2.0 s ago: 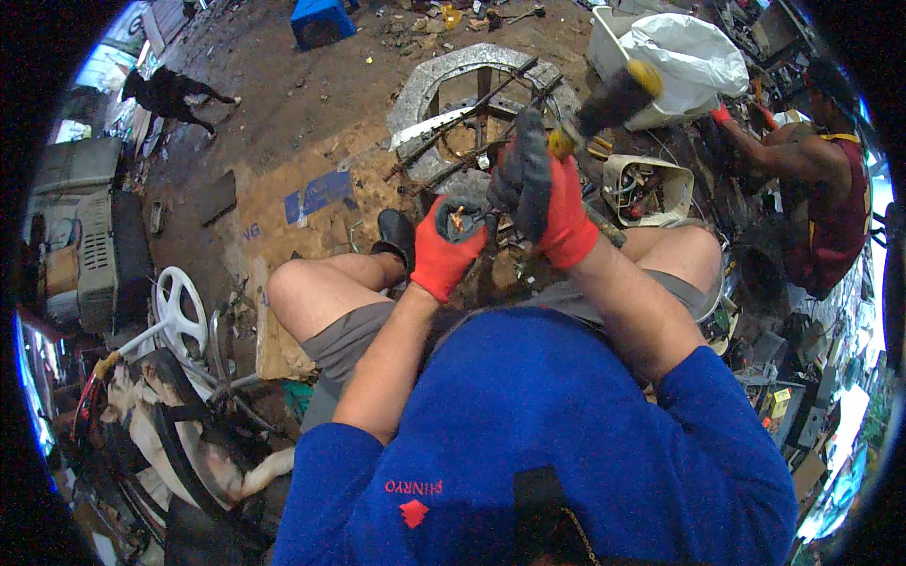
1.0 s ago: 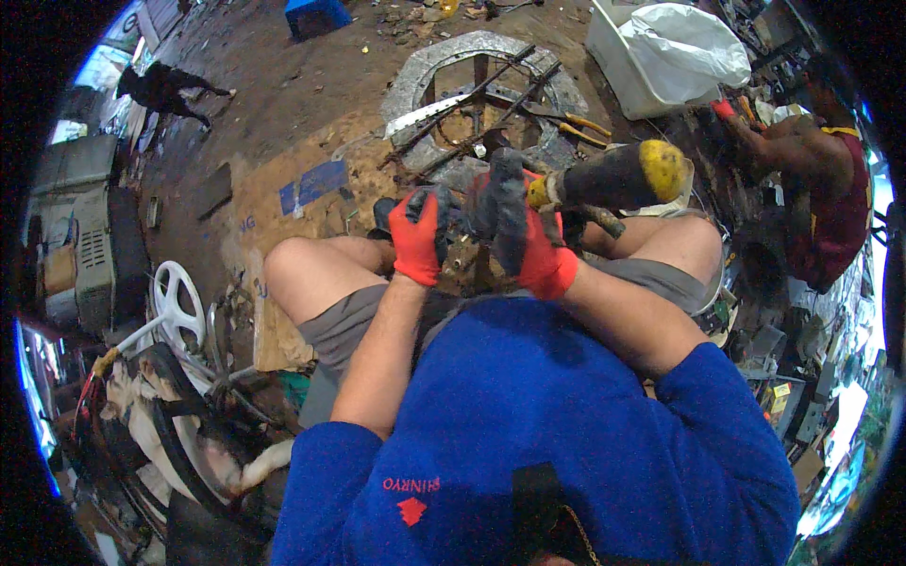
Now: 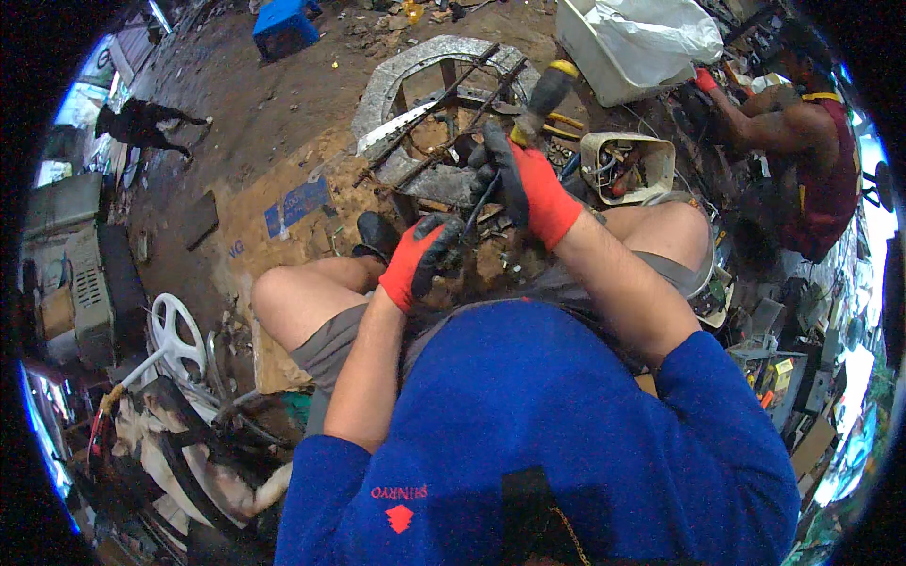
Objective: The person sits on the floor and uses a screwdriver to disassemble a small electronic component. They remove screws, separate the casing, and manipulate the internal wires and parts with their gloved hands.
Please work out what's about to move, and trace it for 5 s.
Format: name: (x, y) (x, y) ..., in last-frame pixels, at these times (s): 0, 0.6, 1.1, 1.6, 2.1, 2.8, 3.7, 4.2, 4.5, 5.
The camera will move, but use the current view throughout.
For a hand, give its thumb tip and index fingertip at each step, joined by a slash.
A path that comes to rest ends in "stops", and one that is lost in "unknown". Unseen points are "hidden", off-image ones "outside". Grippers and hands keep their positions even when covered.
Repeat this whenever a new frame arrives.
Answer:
black and yellow screwdriver: (520, 139) (491, 125) (426, 126) (443, 131) (446, 126) (420, 107) (510, 122) (489, 145) (551, 222) (559, 272)
small transformer with copper winding: (456, 246) (446, 255) (426, 243) (439, 230) (444, 224) (424, 242) (447, 259) (416, 270) (425, 313) (426, 314)
claw hammer: (542, 218) (542, 218) (515, 182) (507, 180) (469, 182) (525, 160) (537, 168) stops
left hand: (449, 224)/(461, 227) (443, 239)/(449, 232) (412, 221)/(421, 222) (409, 207)/(412, 212) (416, 202)/(414, 206) (407, 210)/(431, 210) (458, 241)/(458, 225) (411, 229)/(420, 242) (417, 275)/(421, 275) (405, 286)/(407, 276)
right hand: (490, 133)/(474, 160) (464, 125)/(451, 137) (522, 203)/(530, 163) (534, 225)/(551, 179) (504, 216)/(513, 172) (534, 187)/(542, 156) (481, 151)/(447, 151) (485, 219)/(482, 180) (598, 247)/(561, 200) (610, 292)/(588, 258)

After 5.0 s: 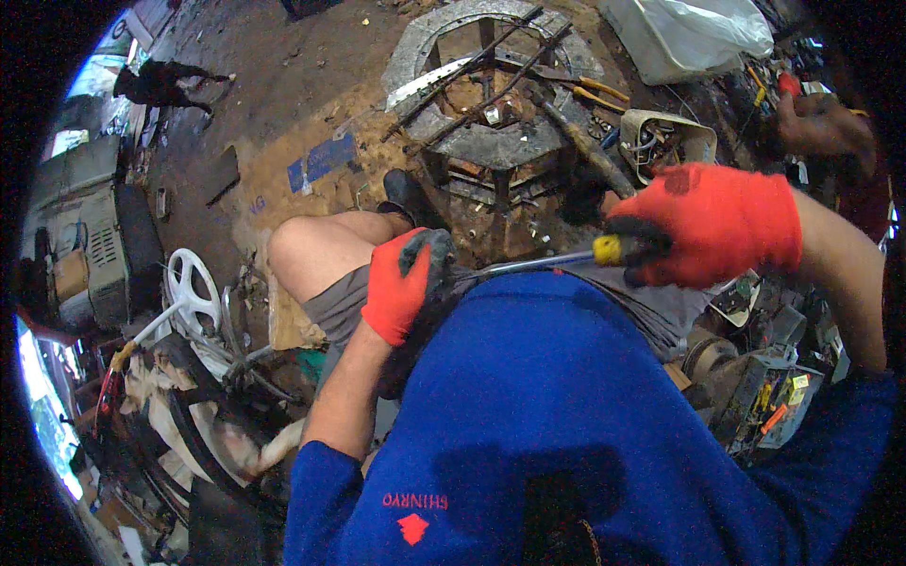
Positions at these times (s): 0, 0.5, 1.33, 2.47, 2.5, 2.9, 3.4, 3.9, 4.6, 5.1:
black and yellow screwdriver: (602, 252) (625, 252) (269, 82) (258, 119) (255, 107) (270, 102) (275, 65) (342, 43) (587, 149) (598, 175)
small transformer with copper winding: (453, 280) (460, 282) (327, 208) (311, 207) (312, 207) (317, 208) (336, 187) (370, 207) (450, 226) (472, 246)
left hand: (434, 249)/(437, 238) (461, 257)/(466, 245) (295, 192)/(314, 179) (279, 191)/(302, 173) (280, 191)/(302, 172) (307, 193)/(302, 176) (310, 169)/(327, 163) (369, 191)/(374, 178) (438, 170)/(470, 190) (459, 224)/(490, 209)
right hand: (654, 281)/(634, 241) (668, 277)/(642, 226) (512, 233)/(516, 214) (480, 229)/(492, 229) (480, 229)/(492, 229) (488, 220)/(497, 221) (463, 223)/(459, 204) (747, 149)/(753, 154) (588, 187)/(556, 154) (601, 213)/(566, 187)

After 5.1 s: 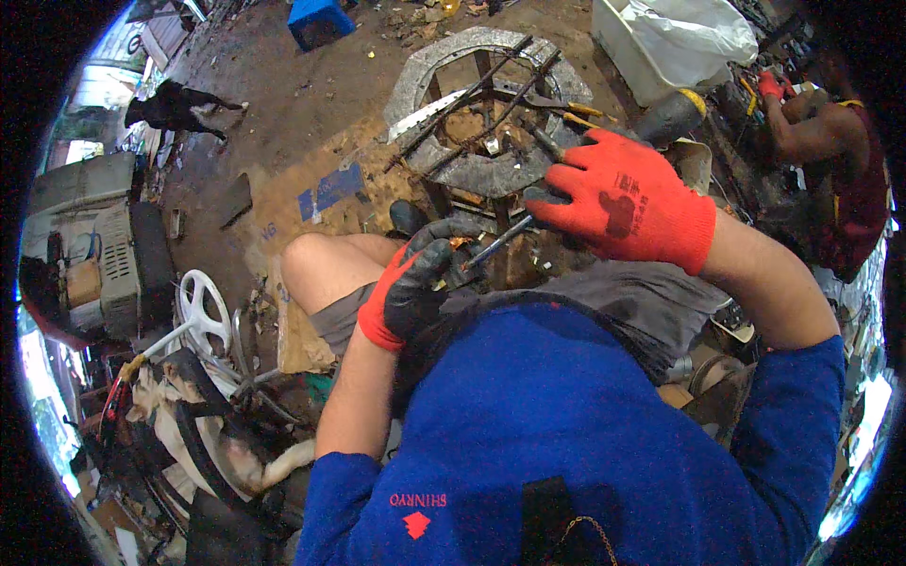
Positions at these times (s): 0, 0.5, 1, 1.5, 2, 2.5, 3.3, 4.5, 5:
black and yellow screwdriver: (573, 191) (571, 201) (550, 238) (556, 251) (570, 272) (570, 281) (585, 252) (525, 211) (539, 243)
small transformer with copper winding: (459, 266) (437, 276) (445, 240) (453, 229) (481, 211) (565, 198) (501, 149) (473, 150) (443, 174)
left hand: (444, 245)/(476, 232) (405, 239)/(461, 229) (452, 263)/(465, 225) (462, 259)/(461, 229) (477, 241)/(461, 196) (554, 227)/(553, 166) (510, 166)/(518, 145) (466, 157)/(484, 141) (395, 168)/(456, 140)
right hand: (579, 228)/(542, 205) (569, 234)/(539, 210) (560, 241)/(548, 229) (564, 250)/(560, 240) (528, 210)/(499, 219) (546, 229)/(535, 197) (604, 161)/(591, 155) (522, 215)/(517, 196) (514, 222)/(494, 227)

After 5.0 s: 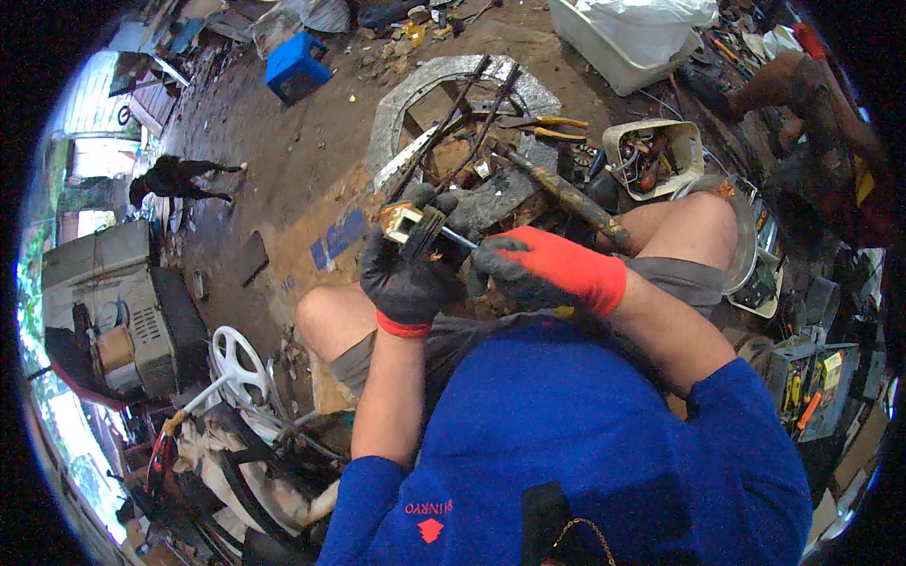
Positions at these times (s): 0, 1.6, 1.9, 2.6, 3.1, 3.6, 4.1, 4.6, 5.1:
black and yellow screwdriver: (517, 276) (661, 173) (666, 161) (507, 234) (500, 278) (531, 253) (545, 282) (566, 309) (567, 324)
small transformer with copper winding: (413, 228) (613, 73) (623, 66) (434, 168) (384, 227) (396, 235) (425, 291) (434, 329) (425, 349)
left hand: (368, 232)/(419, 192) (667, 135)/(673, 131) (612, 56)/(636, 75) (442, 167)/(445, 155) (365, 217)/(369, 206) (405, 245)/(399, 215) (445, 323)/(432, 263) (458, 360)/(453, 303) (448, 365)/(445, 318)
right hand: (487, 262)/(474, 267) (661, 173)/(637, 158) (657, 144)/(637, 146) (497, 234)/(487, 216) (509, 310)/(501, 263) (538, 276)/(529, 242) (568, 298)/(555, 268) (592, 330)/(584, 298) (594, 349)/(595, 317)

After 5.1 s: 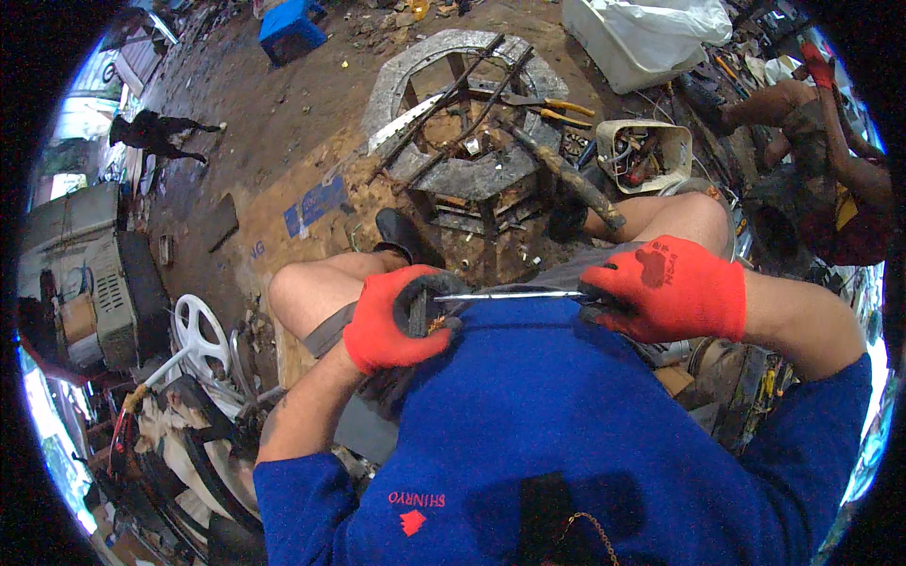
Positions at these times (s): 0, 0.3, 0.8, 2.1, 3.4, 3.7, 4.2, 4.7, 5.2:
black and yellow screwdriver: (578, 294) (578, 288) (592, 307) (585, 296) (572, 284) (568, 287) (490, 137) (479, 106) (499, 104)
small transformer with copper winding: (425, 314) (432, 299) (426, 318) (415, 314) (415, 325) (423, 311) (416, 255) (427, 261) (455, 261)
left hand: (449, 333)/(448, 283) (450, 327)/(455, 281) (447, 339)/(454, 289) (441, 342)/(445, 298) (439, 342)/(437, 312) (440, 330)/(438, 303) (439, 253)/(426, 241) (441, 265)/(448, 244) (453, 262)/(485, 234)
right hand: (603, 320)/(604, 290) (608, 316)/(596, 285) (619, 339)/(615, 300) (613, 328)/(612, 295) (613, 301)/(591, 271) (601, 305)/(585, 273) (594, 133)/(616, 85) (528, 115)/(511, 101) (490, 71)/(475, 93)

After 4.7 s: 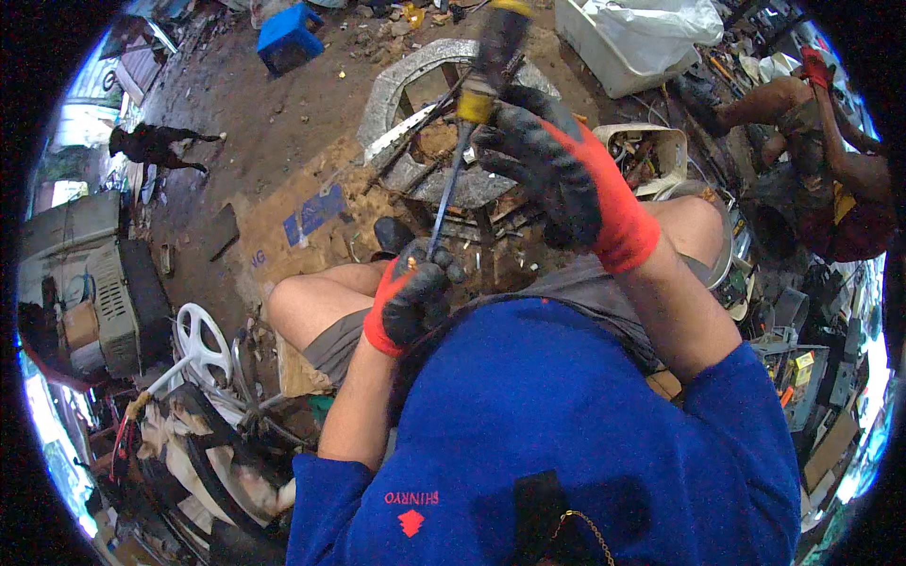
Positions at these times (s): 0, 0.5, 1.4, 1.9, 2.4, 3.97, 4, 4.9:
black and yellow screwdriver: (471, 116) (490, 114) (340, 129) (342, 113) (368, 86) (394, 100) (395, 101) (541, 216)
small transformer with copper winding: (422, 269) (449, 270) (411, 249) (402, 226) (410, 222) (394, 241) (392, 242) (393, 286)
claw hammer: hidden hidden (534, 158) (549, 147) (505, 219) (542, 180) (547, 174) (510, 161)
left hand: (435, 273)/(443, 252) (445, 270)/(478, 243) (359, 228)/(411, 228) (350, 209)/(404, 201) (352, 204)/(412, 191) (343, 225)/(395, 223) (344, 226)/(397, 226) (402, 288)/(406, 276)
right hand: (516, 125)/(500, 111) (481, 82)/(466, 104) (545, 178)/(561, 144) (558, 226)/(566, 169) (528, 284)/(526, 217) (562, 214)/(569, 163) (561, 204)/(569, 157) (603, 203)/(554, 181)

